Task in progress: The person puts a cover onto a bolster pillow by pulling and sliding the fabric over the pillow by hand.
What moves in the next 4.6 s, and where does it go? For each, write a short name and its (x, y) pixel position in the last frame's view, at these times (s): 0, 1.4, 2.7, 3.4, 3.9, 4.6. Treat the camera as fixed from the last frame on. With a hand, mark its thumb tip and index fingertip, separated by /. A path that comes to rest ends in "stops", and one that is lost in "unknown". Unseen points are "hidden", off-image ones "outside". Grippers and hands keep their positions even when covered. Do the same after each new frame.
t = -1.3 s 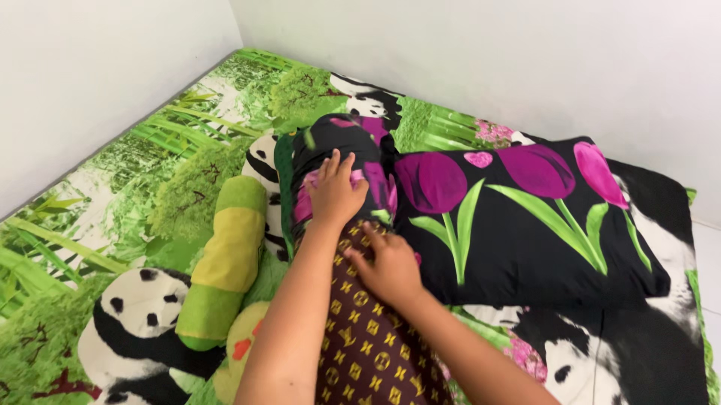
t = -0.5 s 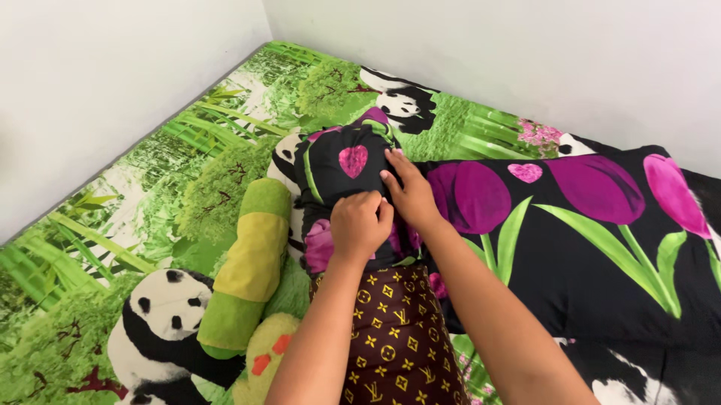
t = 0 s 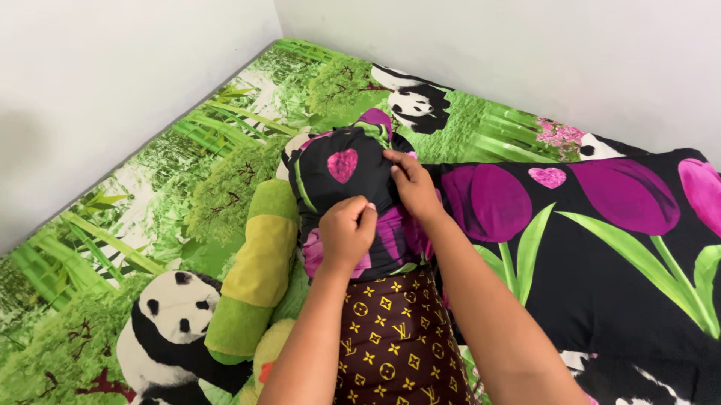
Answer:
brown monogram bolster pillow: (392, 326) (418, 325) (417, 330) (416, 324) (427, 320) (443, 324)
black tulip-print bolster cover: (358, 191) (374, 191) (381, 206) (390, 201) (401, 194) (417, 188)
left hand: (371, 205)/(363, 218) (394, 216)/(393, 218) (380, 233)/(374, 237) (352, 198)/(345, 184) (373, 200)/(373, 200) (378, 218)/(393, 222)
right hand: (395, 167)/(388, 154) (389, 171)/(392, 164) (377, 183)/(381, 154) (389, 193)/(391, 189) (418, 179)/(406, 165) (420, 192)/(424, 185)

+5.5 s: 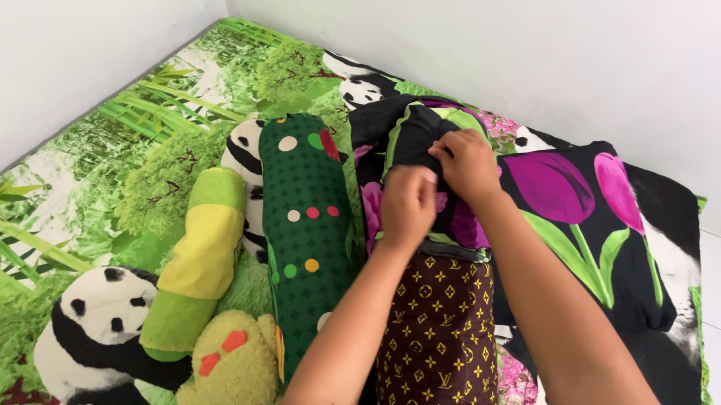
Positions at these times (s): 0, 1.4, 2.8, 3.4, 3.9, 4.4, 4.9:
brown monogram bolster pillow: (439, 315) (445, 341) (437, 360) (432, 360) (429, 360) (432, 353) (436, 345)
black tulip-print bolster cover: (422, 161) (430, 199) (410, 206) (410, 201) (408, 202) (408, 212) (409, 208)
left hand: (429, 177)/(430, 173) (396, 156)/(393, 144) (400, 214)/(396, 215) (418, 219)/(410, 219) (405, 202)/(399, 197) (379, 191)/(358, 178) (383, 205)/(361, 193)
right hand: (430, 151)/(438, 149) (449, 171)/(458, 170) (432, 195)/(445, 199) (424, 195)/(434, 204) (417, 191)/(427, 192) (434, 188)/(443, 185) (438, 184)/(449, 176)

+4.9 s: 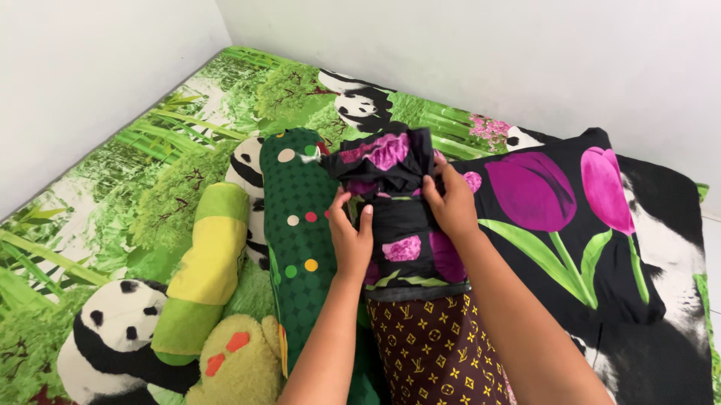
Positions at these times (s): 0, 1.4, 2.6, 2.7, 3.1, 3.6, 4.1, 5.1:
brown monogram bolster pillow: (430, 340) (384, 349) (361, 310) (364, 307) (361, 318) (355, 320) (361, 331) (359, 332)
black tulip-print bolster cover: (397, 208) (314, 248) (339, 185) (339, 188) (326, 193) (339, 202) (335, 209) (332, 207)
left hand: (370, 207)/(349, 197) (270, 250)/(258, 248) (334, 167)/(331, 165) (342, 178)/(337, 183) (340, 199)/(329, 215) (335, 208)/(326, 190) (362, 234)/(350, 239) (329, 227)/(322, 234)
right hand: (424, 183)/(434, 175) (377, 229)/(379, 235) (364, 224)/(384, 212) (379, 208)/(391, 217) (359, 180)/(354, 171) (385, 200)/(381, 205) (379, 182)/(385, 193) (376, 215)/(381, 221)

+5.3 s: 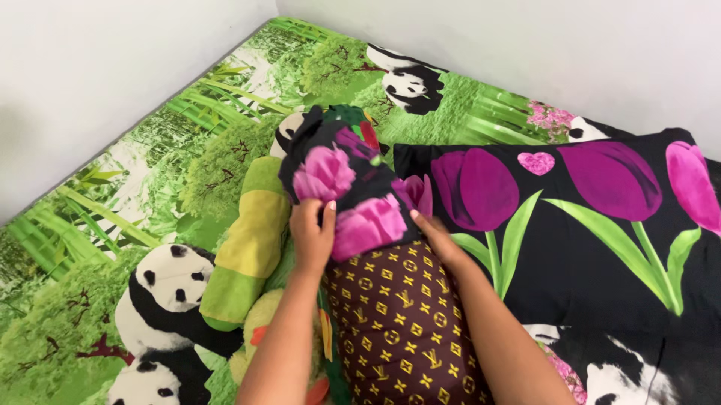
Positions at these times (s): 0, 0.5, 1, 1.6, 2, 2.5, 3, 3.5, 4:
brown monogram bolster pillow: (397, 309) (388, 302) (377, 316) (386, 302) (377, 295) (367, 295) (395, 294) (394, 293) (401, 282)
black tulip-print bolster cover: (351, 189) (387, 138) (380, 165) (365, 163) (356, 170) (364, 170) (369, 164) (373, 173) (391, 170)
left hand: (336, 206)/(324, 207) (336, 174)/(337, 166) (375, 158)/(365, 140) (381, 174)/(362, 191) (352, 175)/(340, 191) (339, 180)/(334, 161) (378, 178)/(368, 192) (340, 171)/(332, 153) (364, 163)/(361, 164)
right hand: (420, 212)/(420, 214) (363, 225)/(410, 181) (352, 237)/(382, 203) (408, 165)/(406, 145) (385, 164)/(388, 162) (368, 190)/(386, 191) (388, 151)/(399, 145) (394, 165)/(402, 172) (420, 167)/(423, 151)

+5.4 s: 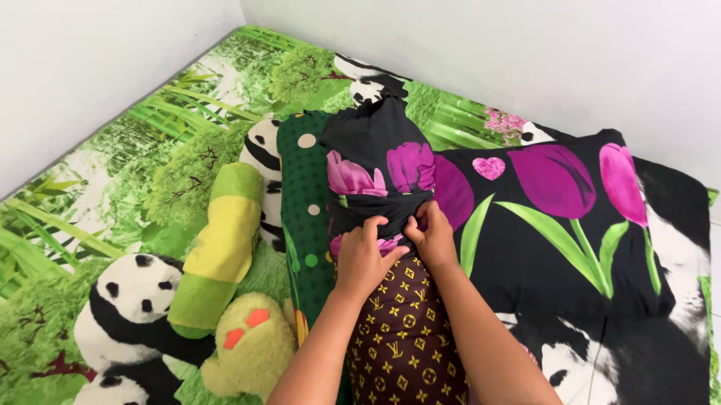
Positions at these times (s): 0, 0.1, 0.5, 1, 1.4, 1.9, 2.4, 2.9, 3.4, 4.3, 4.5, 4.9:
brown monogram bolster pillow: (402, 317) (406, 326) outside outside outside (407, 344) (393, 293) (391, 288) (421, 293) (397, 302) (389, 298) (344, 297)
black tulip-print bolster cover: (381, 178) (384, 182) (415, 224) (465, 306) (494, 292) (406, 142) (367, 165) (381, 169) (386, 170) (360, 185) (359, 177) (337, 161)
left hand: (406, 250)/(384, 223) (406, 254)/(389, 236) (419, 320)/(400, 313) outside/(461, 402) (482, 361)/(484, 361) (385, 186)/(370, 165) (379, 211)/(369, 212) (355, 203)/(358, 193) (410, 220)/(408, 218) (334, 236)/(323, 234) (325, 231)/(321, 232) (311, 182)/(309, 168)
right hand: (408, 220)/(422, 215) (410, 229)/(425, 224) (430, 296)/(443, 294) (490, 383)/(503, 382) (497, 375)/(523, 357) (400, 215)/(423, 177) (393, 205)/(386, 181) (400, 195)/(411, 204) (396, 152)/(399, 122) (423, 224)/(412, 209) (412, 215)/(406, 199) (350, 206)/(362, 185)

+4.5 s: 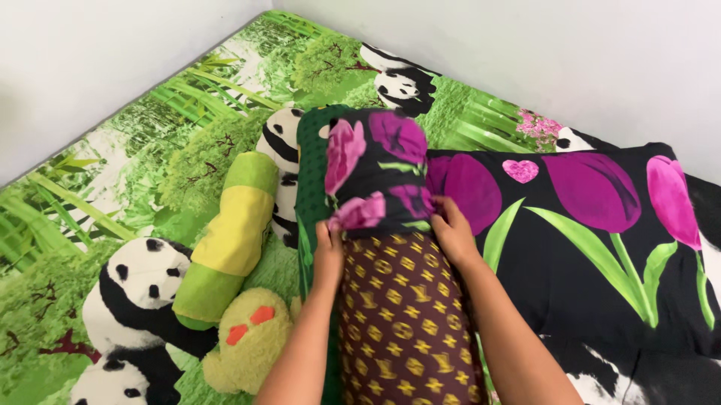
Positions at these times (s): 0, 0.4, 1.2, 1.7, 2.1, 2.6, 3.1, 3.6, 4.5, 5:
brown monogram bolster pillow: (403, 304) (356, 299) (355, 303) (325, 319) (319, 323) (338, 322) (329, 318) (336, 317) (347, 296) (334, 340)
black tulip-print bolster cover: (380, 174) (358, 156) (321, 161) (315, 168) (314, 161) (315, 161) (317, 159) (328, 162) (350, 121) (340, 146)
left hand: (340, 228)/(336, 229) (328, 176)/(327, 161) (317, 190)/(313, 206) (266, 199)/(266, 219) (295, 215)/(286, 205) (318, 215)/(310, 213) (309, 202)/(309, 201) (311, 212)/(308, 209) (297, 215)/(293, 207) (353, 195)/(337, 161)
right hand: (433, 218)/(428, 201) (368, 205)/(383, 184) (361, 203)/(360, 195) (297, 252)/(314, 236) (310, 232)/(318, 210) (337, 237)/(338, 226) (327, 230)/(341, 191) (331, 230)/(332, 215) (354, 213)/(412, 192) (327, 262)/(358, 224)

